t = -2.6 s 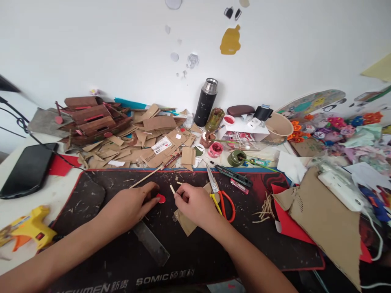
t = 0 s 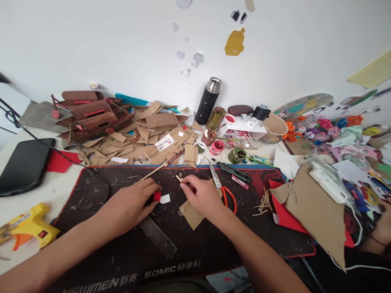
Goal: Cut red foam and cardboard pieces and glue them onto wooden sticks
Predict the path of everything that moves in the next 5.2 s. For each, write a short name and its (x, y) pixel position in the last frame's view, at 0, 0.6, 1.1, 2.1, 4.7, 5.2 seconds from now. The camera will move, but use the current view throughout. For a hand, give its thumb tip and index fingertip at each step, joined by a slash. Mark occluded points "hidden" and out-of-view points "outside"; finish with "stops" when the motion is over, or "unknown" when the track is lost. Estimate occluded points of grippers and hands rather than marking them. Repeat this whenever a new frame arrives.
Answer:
yellow hot glue gun: (31, 226) (31, 226) (31, 226) hidden (120, 199) (158, 186)
left hand: (156, 199)/(159, 195) (162, 202)/(163, 197) (166, 195)/(167, 194) unknown
right hand: (182, 186)/(180, 184) (183, 187)/(186, 185) (184, 188)/(186, 187) (155, 202)/(155, 203) (120, 243)/(145, 230) (144, 194)/(140, 199)

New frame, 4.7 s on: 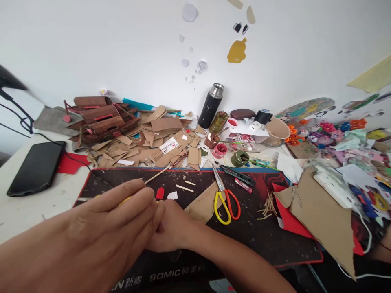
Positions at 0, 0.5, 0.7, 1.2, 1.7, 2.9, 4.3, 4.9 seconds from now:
yellow hot glue gun: (127, 199) (164, 187) (173, 183) (181, 188) (191, 192) (181, 182) (183, 184) (185, 186)
small white cutout piece: (173, 195) (173, 195) (173, 195) (173, 195) (173, 195) (162, 181) stops
right hand: (127, 244)/(150, 231) (151, 195)/(147, 200) (159, 188)/(151, 193) (167, 193)/(158, 193) (184, 197)/(167, 197) (172, 189)/(162, 197) (176, 191)/(184, 211) (179, 194)/(188, 209)

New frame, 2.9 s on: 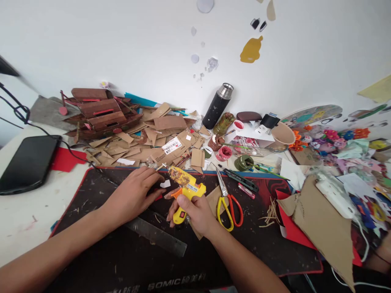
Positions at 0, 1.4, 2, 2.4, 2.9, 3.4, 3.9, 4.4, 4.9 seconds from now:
right hand: (177, 195)/(164, 201) (179, 195)/(187, 216) (182, 198)/(190, 214) (181, 198)/(186, 213) (179, 196)/(183, 210) (178, 199)/(183, 210) (179, 197)/(182, 207) stops

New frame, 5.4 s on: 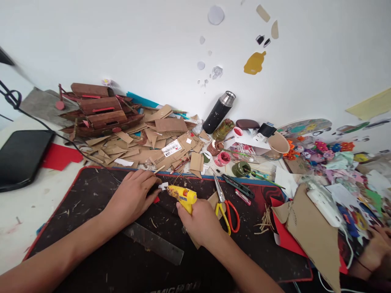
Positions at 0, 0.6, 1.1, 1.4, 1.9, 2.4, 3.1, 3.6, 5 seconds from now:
left hand: (160, 187)/(160, 186) (159, 187)/(160, 186) (160, 187)/(160, 187) (159, 187)/(160, 187) (160, 187)/(161, 186) (159, 186)/(161, 186) (159, 187)/(161, 186) (153, 184)/(155, 184) (162, 198)/(168, 192)
right hand: (178, 204)/(180, 212) (180, 203)/(184, 216) (180, 200)/(183, 213) (180, 203)/(182, 213) (180, 205)/(183, 214) (176, 207)/(180, 213) (173, 207)/(176, 217) (173, 203)/(175, 219) (178, 199)/(183, 222)

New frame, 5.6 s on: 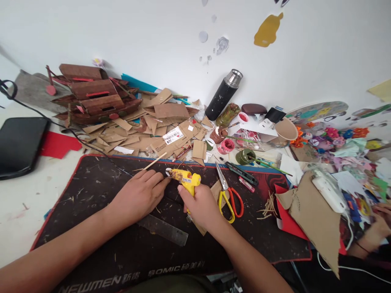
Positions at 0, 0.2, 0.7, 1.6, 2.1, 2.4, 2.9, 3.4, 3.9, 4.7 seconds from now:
long wooden stick: (155, 160) (155, 160) (155, 160) (152, 160) (137, 157) (135, 158) (140, 157) (141, 157) stops

